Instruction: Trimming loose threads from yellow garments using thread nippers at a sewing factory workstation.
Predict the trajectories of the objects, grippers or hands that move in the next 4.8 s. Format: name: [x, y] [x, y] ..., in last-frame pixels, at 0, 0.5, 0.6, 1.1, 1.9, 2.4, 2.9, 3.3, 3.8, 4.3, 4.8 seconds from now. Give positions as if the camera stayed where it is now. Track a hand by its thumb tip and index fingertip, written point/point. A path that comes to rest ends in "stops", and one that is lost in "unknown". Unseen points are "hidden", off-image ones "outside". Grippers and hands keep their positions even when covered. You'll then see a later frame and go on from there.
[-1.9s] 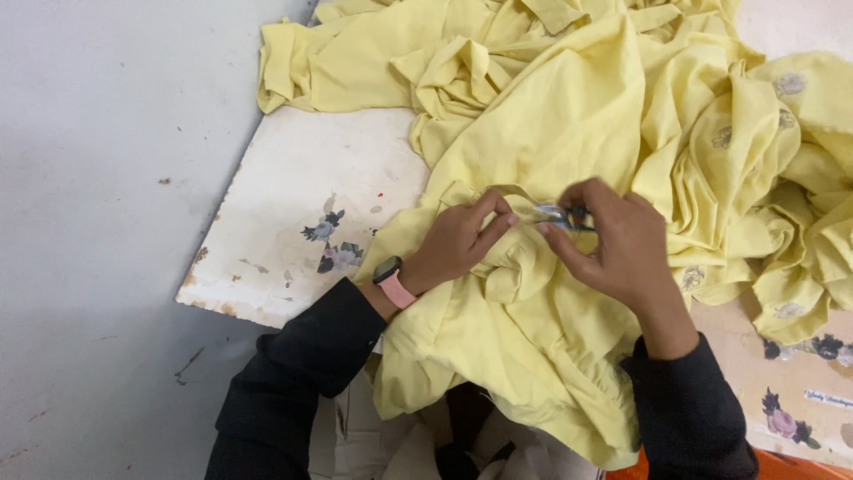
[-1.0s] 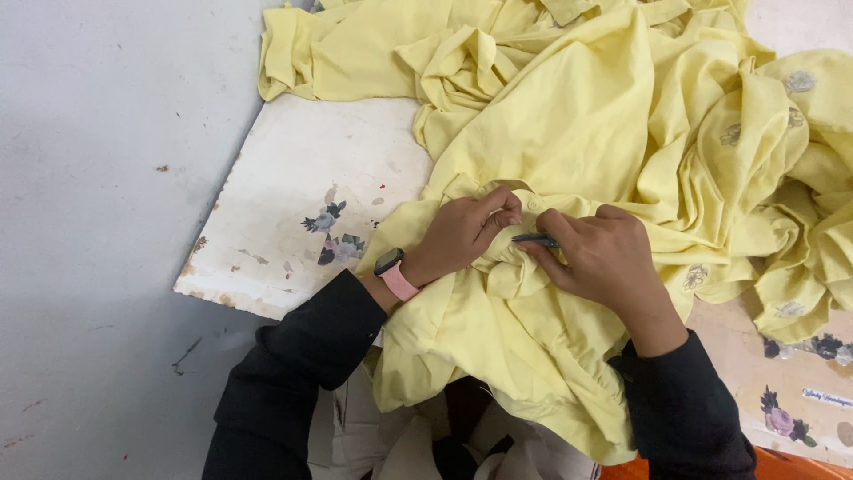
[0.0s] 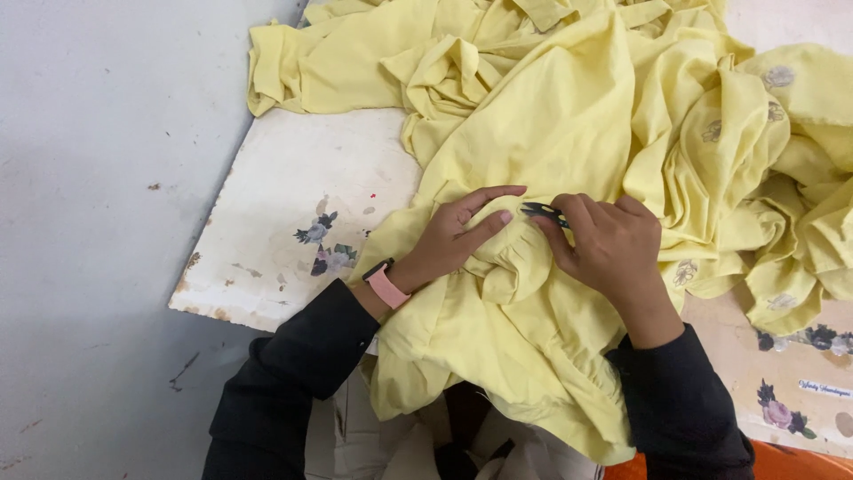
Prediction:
teal thread nippers: [549, 213] [554, 213] [573, 209] [595, 208] [591, 211] [558, 213] [561, 223] [593, 204] [563, 221] [559, 217] [569, 216]
left hand: [506, 212]/[521, 184] [508, 213]/[522, 182] [509, 215]/[523, 183] [510, 219]/[522, 184] [508, 213]/[511, 179] [504, 208]/[506, 175] [512, 217]/[511, 179] [506, 211]/[503, 176] [504, 209]/[501, 171] [505, 208]/[502, 172] [500, 227]/[504, 220]
right hand: [543, 216]/[558, 207] [549, 213]/[563, 207] [541, 214]/[567, 191] [566, 197]/[566, 193] [566, 195]/[566, 192] [539, 208]/[558, 196] [530, 216]/[533, 209] [562, 194]/[578, 176] [536, 217]/[545, 211] [539, 211]/[551, 204] [544, 212]/[556, 204]

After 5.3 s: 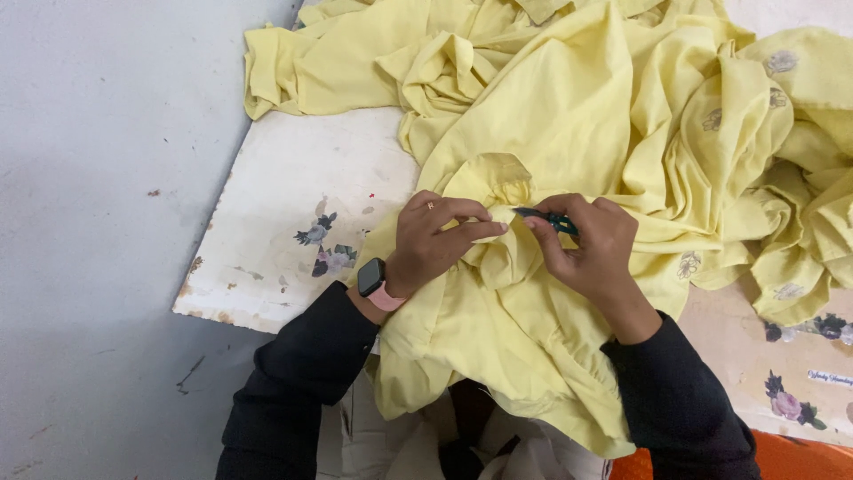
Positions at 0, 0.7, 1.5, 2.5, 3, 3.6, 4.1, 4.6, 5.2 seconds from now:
teal thread nippers: [549, 220] [554, 254] [592, 220] [575, 229] [595, 209] [546, 260] [544, 236] [540, 219] [542, 208]
left hand: [487, 225]/[500, 227] [449, 167]/[440, 186] [467, 184]/[439, 156] [486, 191]/[461, 229] [501, 214]/[475, 238] [463, 164]/[501, 194] [481, 201]/[488, 176] [496, 217]/[497, 190] [500, 221]/[498, 185]
right hand: [529, 216]/[540, 207] [526, 238]/[518, 237] [552, 199]/[560, 192] [557, 202]/[544, 205] [548, 198]/[575, 153] [537, 234]/[519, 230] [520, 233]/[515, 211] [512, 225]/[524, 203] [528, 205]/[534, 194]

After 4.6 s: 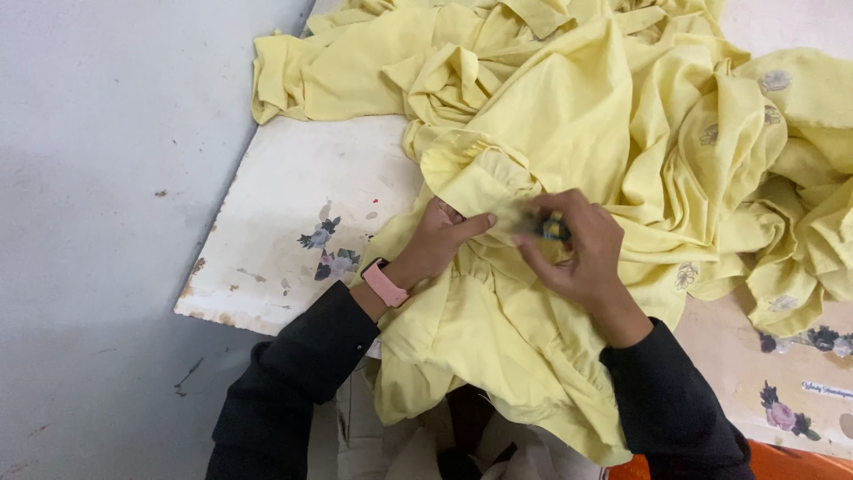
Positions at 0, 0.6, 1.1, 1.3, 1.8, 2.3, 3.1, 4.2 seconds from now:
teal thread nippers: [544, 227] [546, 216] [550, 213] [549, 214] [542, 217] [585, 217] [584, 212] [556, 216]
yellow garment with gathered waist: [509, 241] [516, 242] [519, 243] [519, 245] [518, 247] [523, 247] [527, 250] [520, 249]
left hand: [500, 224]/[501, 198] [504, 228]/[502, 193] [508, 232]/[509, 196] [510, 233]/[513, 198] [512, 237]/[519, 204] [511, 247]/[520, 212] [508, 253]/[507, 207] [499, 221]/[505, 216]
right hand: [517, 232]/[529, 211] [532, 213]/[538, 202] [528, 213]/[546, 194] [528, 212]/[554, 198] [525, 216]/[546, 206] [580, 213]/[565, 197] [542, 198]/[553, 184] [537, 213]/[543, 200]

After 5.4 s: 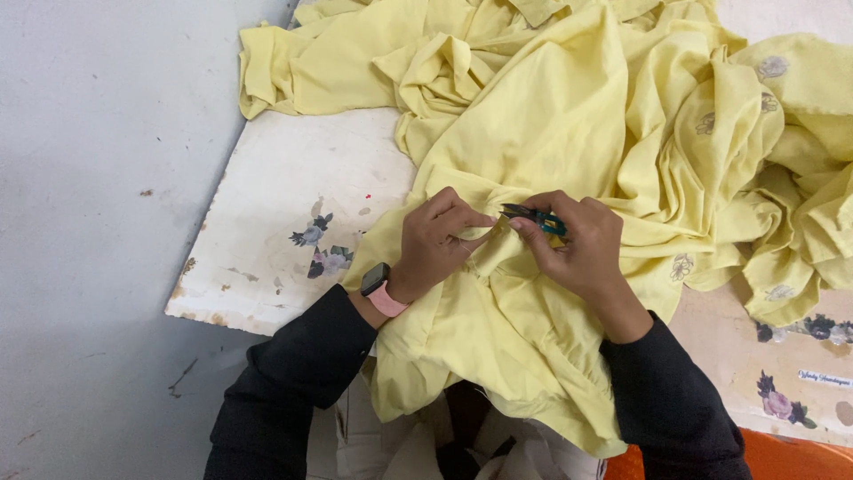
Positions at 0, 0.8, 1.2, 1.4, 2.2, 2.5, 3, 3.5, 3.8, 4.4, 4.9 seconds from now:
teal thread nippers: [537, 219] [536, 220] [538, 219] [539, 221] [563, 218] [572, 238] [564, 220] [550, 221] [569, 208] [522, 237] [595, 223]
yellow garment with gathered waist: [509, 247] [506, 246] [509, 246] [510, 247] [512, 238] [518, 236] [516, 238] [515, 241] [516, 239] [517, 227] [523, 240]
left hand: [496, 222]/[490, 221] [492, 219]/[484, 220] [495, 222]/[487, 222] [498, 226]/[488, 224] [538, 306]/[538, 298] [489, 230]/[499, 197] [503, 211]/[475, 182] [508, 226]/[481, 188] [494, 207]/[465, 173] [514, 255]/[504, 245] [503, 226]/[501, 195]
right hand: [515, 217]/[528, 209] [512, 218]/[523, 212] [513, 215]/[524, 210] [513, 217]/[522, 215] [530, 202]/[527, 200] [565, 210]/[547, 210] [529, 207]/[535, 192] [526, 209]/[527, 205] [536, 201]/[555, 182] [511, 227]/[503, 222] [577, 220]/[567, 215]

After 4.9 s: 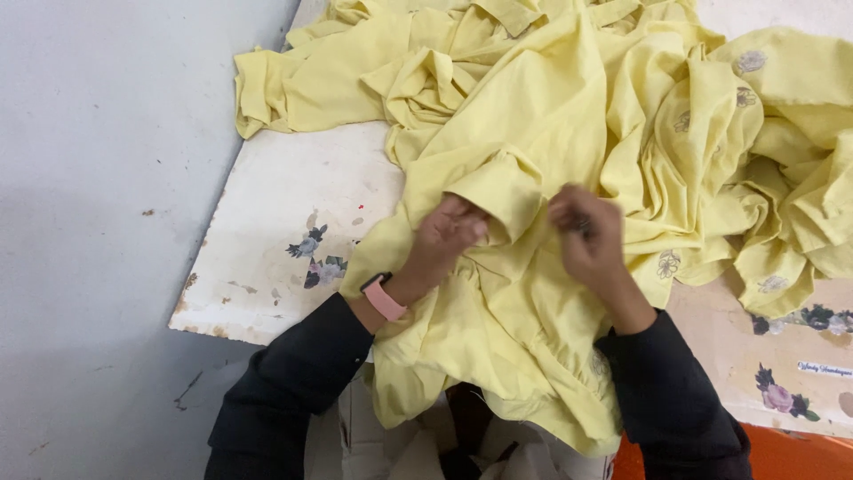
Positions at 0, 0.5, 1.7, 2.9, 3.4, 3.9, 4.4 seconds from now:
teal thread nippers: [577, 223] [515, 224] [518, 211] [545, 209] [562, 211] [556, 207] [552, 196]
left hand: [487, 230]/[485, 199] [480, 223]/[473, 219] [493, 226]/[483, 227] [471, 262]/[473, 160] [487, 210]/[496, 206] [512, 249]/[519, 235] [488, 212]/[500, 197]
right hand: [560, 221]/[549, 216] [497, 240]/[509, 218] [514, 211]/[520, 206] [502, 207]/[513, 208] [515, 215]/[525, 204] [537, 220]/[530, 195] [531, 197]/[547, 181]

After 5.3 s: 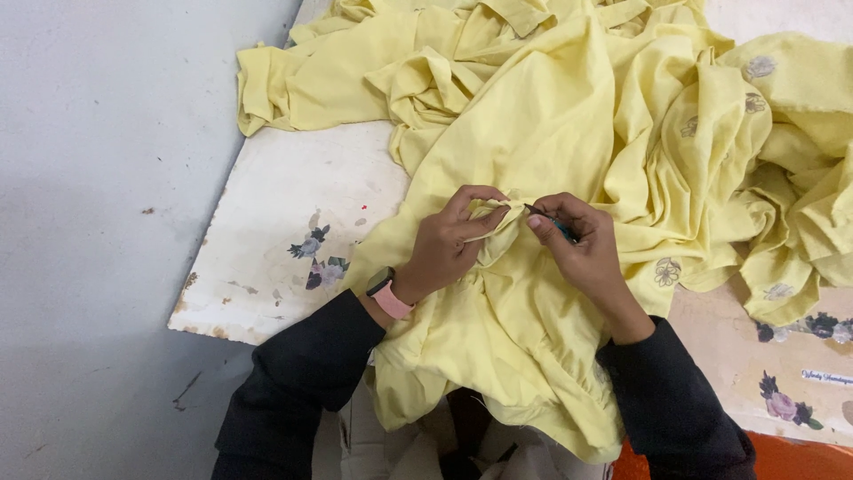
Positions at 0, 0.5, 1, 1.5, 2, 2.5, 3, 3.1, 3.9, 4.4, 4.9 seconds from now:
teal thread nippers: [554, 223] [535, 220] [556, 216] [562, 209] [620, 213] [517, 243] [505, 258] [502, 259] [508, 280] [528, 254] [524, 244]
yellow garment with gathered waist: [505, 247] [504, 248] [504, 248] [502, 242] [512, 241] [492, 249] [486, 245] [485, 244] [489, 257] [494, 256] [494, 266]
left hand: [482, 220]/[512, 207] [488, 223]/[512, 208] [485, 220]/[501, 198] [440, 182]/[468, 158] [468, 212]/[448, 144] [482, 195]/[474, 181] [494, 208]/[484, 201] [494, 210]/[483, 202] [500, 231]/[499, 230] [495, 231]/[502, 223] [494, 236]/[495, 227]
right hand: [527, 216]/[529, 214] [515, 220]/[530, 206] [534, 206]/[546, 196] [508, 211]/[525, 205] [568, 181]/[590, 184] [521, 234]/[508, 218] [508, 230]/[495, 229] [509, 228]/[496, 230] [502, 240]/[508, 246] [526, 252]/[514, 212] [497, 249]/[495, 226]

